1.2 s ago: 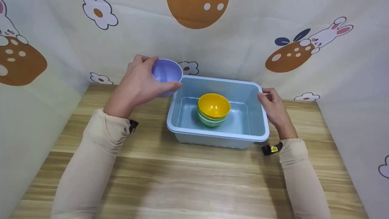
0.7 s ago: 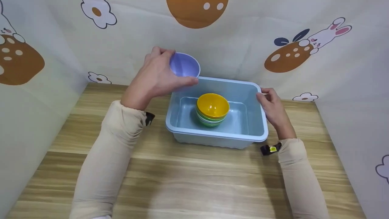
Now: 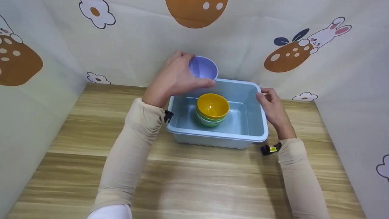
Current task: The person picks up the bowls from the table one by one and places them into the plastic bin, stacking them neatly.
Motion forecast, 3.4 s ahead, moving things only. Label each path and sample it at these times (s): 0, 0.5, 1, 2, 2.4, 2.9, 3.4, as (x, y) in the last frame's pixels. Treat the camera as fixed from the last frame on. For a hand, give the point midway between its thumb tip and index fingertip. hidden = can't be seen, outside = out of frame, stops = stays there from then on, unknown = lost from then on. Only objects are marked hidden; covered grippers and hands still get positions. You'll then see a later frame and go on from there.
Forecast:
purple plastic bowl: (201, 72) (214, 77) (220, 84) (218, 95) (216, 99) (215, 102) (215, 103)
left hand: (202, 72) (215, 78) (222, 85) (221, 96) (220, 99) stops

